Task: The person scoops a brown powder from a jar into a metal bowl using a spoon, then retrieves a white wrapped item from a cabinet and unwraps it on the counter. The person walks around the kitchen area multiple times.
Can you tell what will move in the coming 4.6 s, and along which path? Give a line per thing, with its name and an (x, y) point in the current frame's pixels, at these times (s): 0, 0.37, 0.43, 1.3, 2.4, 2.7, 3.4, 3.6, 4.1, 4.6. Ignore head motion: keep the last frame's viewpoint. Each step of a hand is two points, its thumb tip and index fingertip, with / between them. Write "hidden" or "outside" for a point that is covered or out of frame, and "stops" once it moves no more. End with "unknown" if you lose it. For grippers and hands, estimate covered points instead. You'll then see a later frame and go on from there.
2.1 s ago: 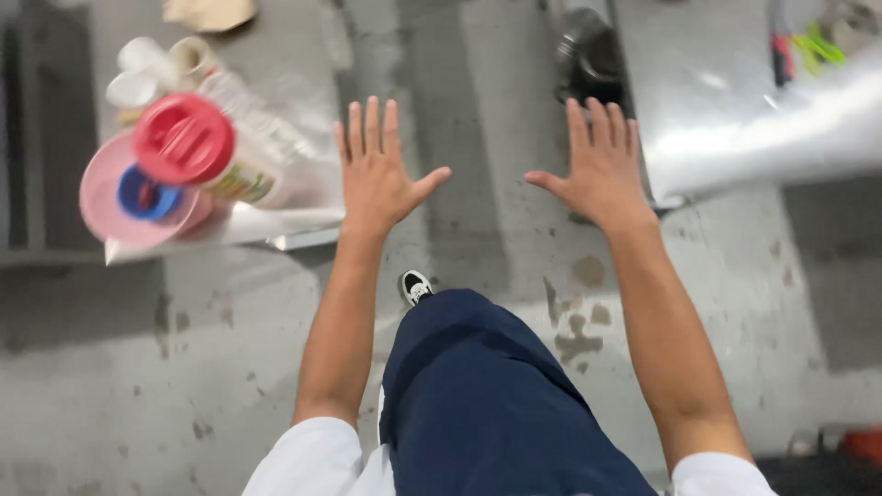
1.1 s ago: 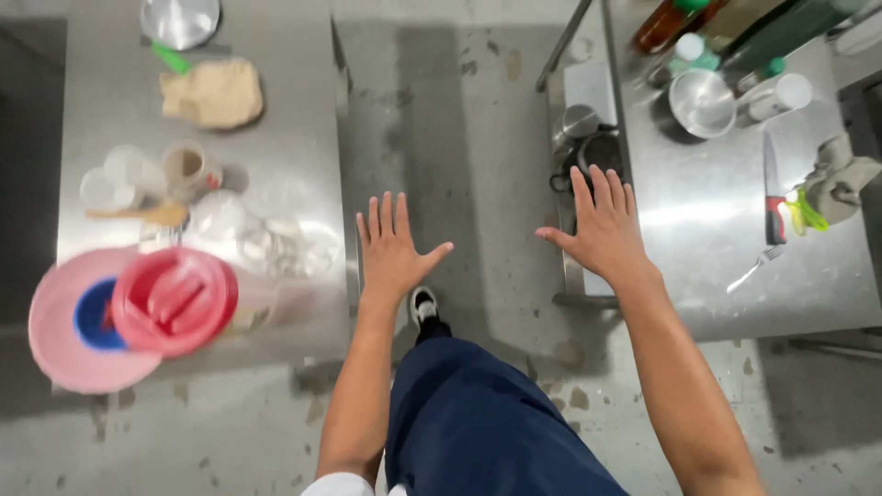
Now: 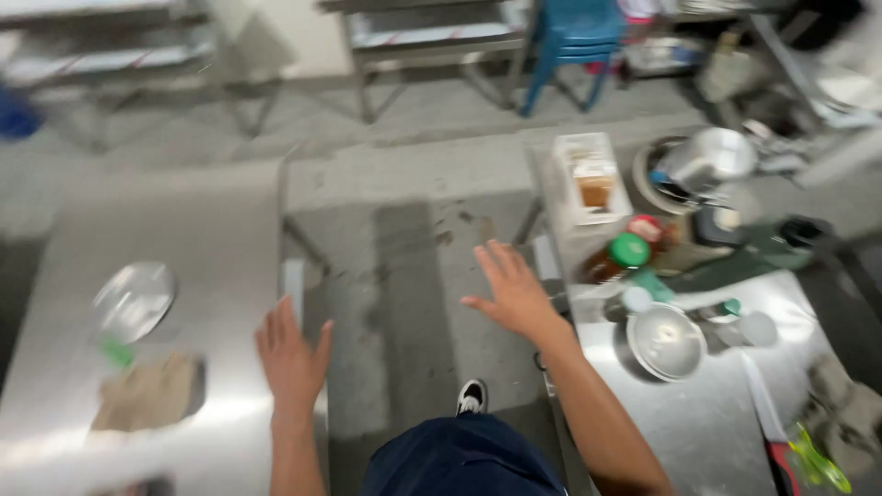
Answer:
left hand: (328, 324)/(286, 298) (373, 250)/(342, 216) (388, 234)/(357, 196) (559, 235)/(580, 172) outside outside unknown
right hand: (465, 301)/(481, 247) (520, 245)/(546, 202) (540, 237)/(572, 196) (644, 357)/(735, 355) outside outside outside outside unknown

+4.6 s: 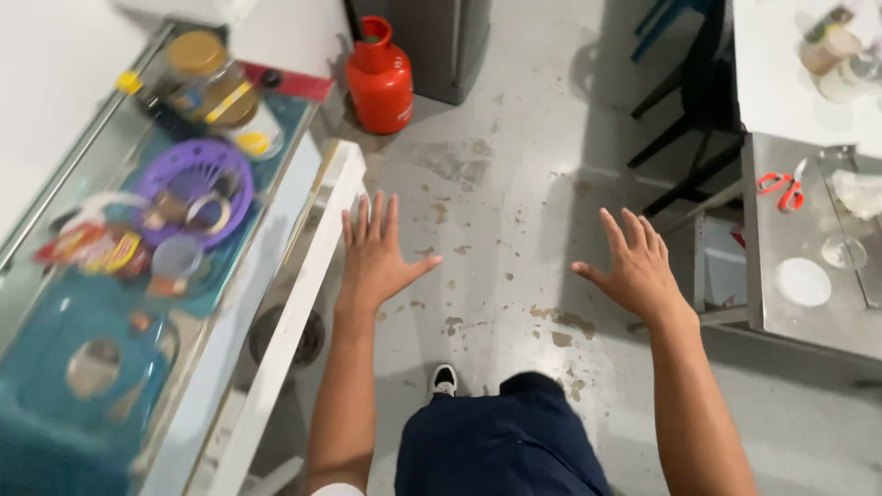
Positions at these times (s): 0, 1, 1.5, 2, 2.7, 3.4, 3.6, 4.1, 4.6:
left hand: (439, 262)/(390, 196) outside outside outside outside outside outside outside outside
right hand: (573, 269)/(605, 211) outside outside outside outside outside outside outside outside

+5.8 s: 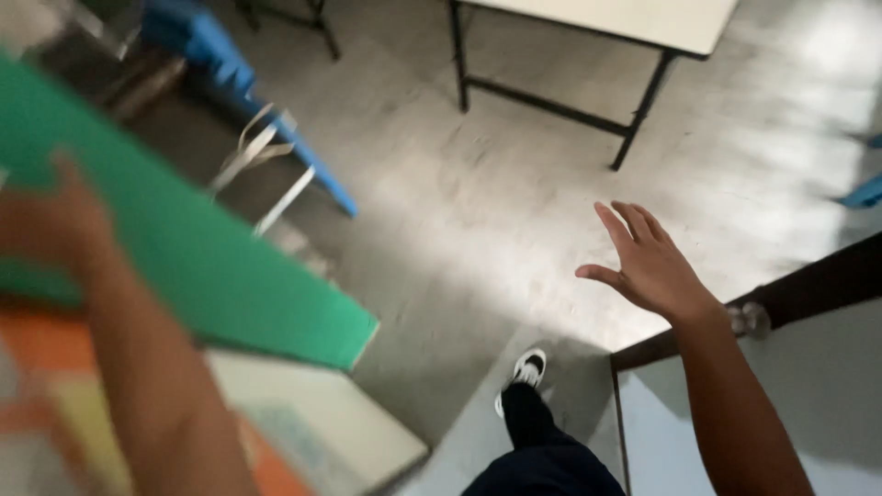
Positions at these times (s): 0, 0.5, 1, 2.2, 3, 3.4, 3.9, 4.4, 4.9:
right hand: (578, 275)/(603, 207) (576, 85)/(592, 37) (613, 9)/outside outside outside outside outside outside outside

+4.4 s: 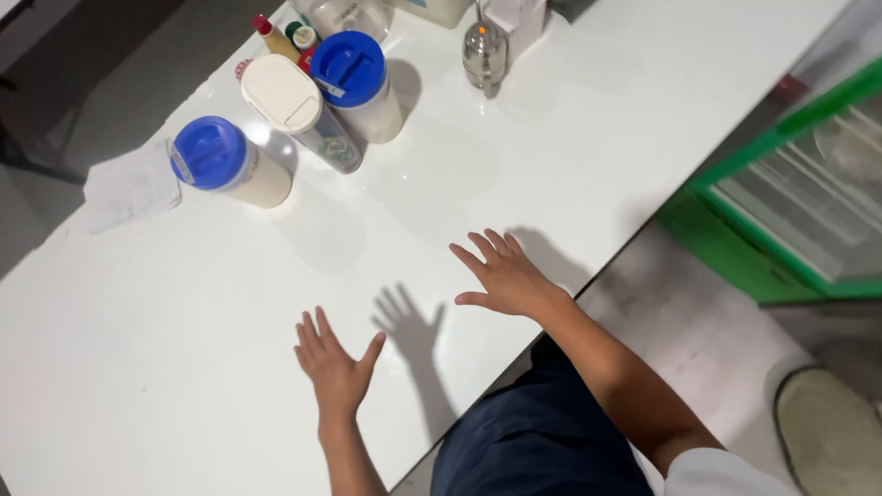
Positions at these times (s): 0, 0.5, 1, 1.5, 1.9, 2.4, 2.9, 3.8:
left hand: (386, 335)/(317, 305) (465, 278)/(391, 263) (467, 315)/(386, 316) outside outside outside outside outside
right hand: (458, 302)/(456, 247) (546, 190)/(542, 146) (529, 238)/(512, 195) (472, 476)/(423, 427) outside outside outside outside

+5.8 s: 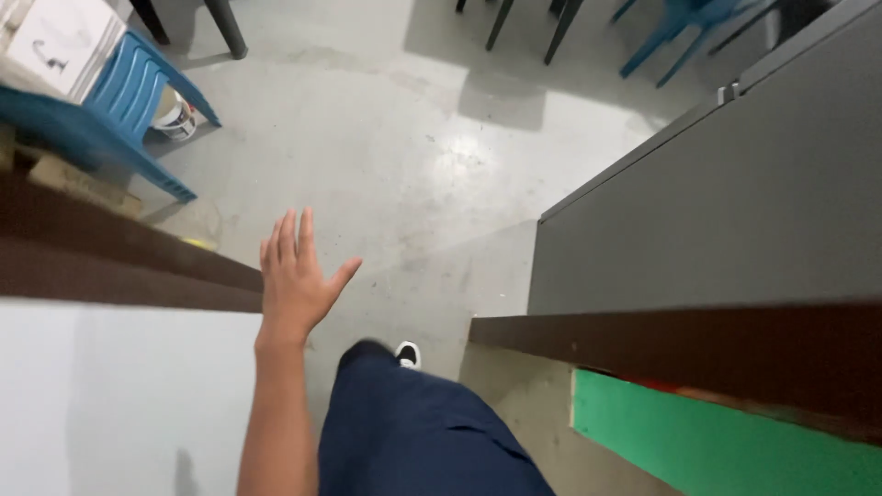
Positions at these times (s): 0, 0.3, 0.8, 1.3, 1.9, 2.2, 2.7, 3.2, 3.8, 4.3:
left hand: (359, 263)/(307, 209) (357, 139)/(310, 85) outside outside outside outside outside outside outside outside
right hand: (582, 360)/(610, 314) (486, 149)/(500, 126) (581, 61)/(605, 55) outside outside outside outside outside outside outside

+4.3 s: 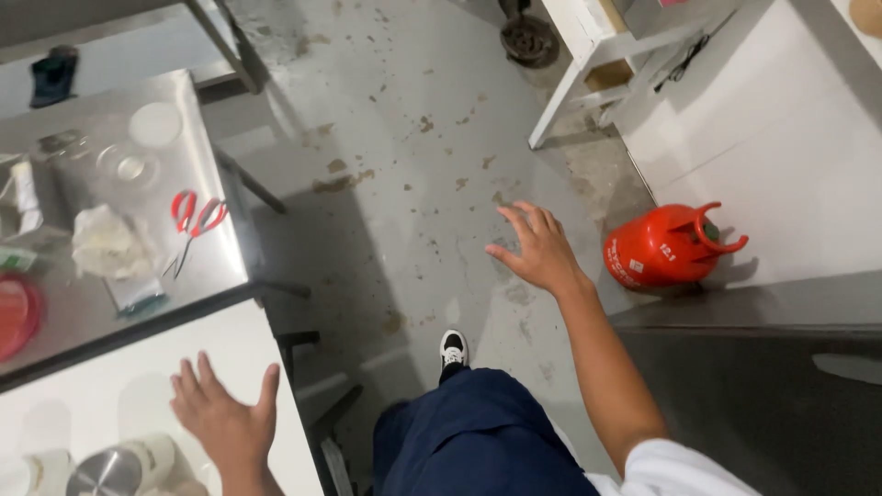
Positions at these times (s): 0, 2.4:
left hand: (274, 369)/(198, 354) outside
right hand: (491, 249)/(504, 208) outside

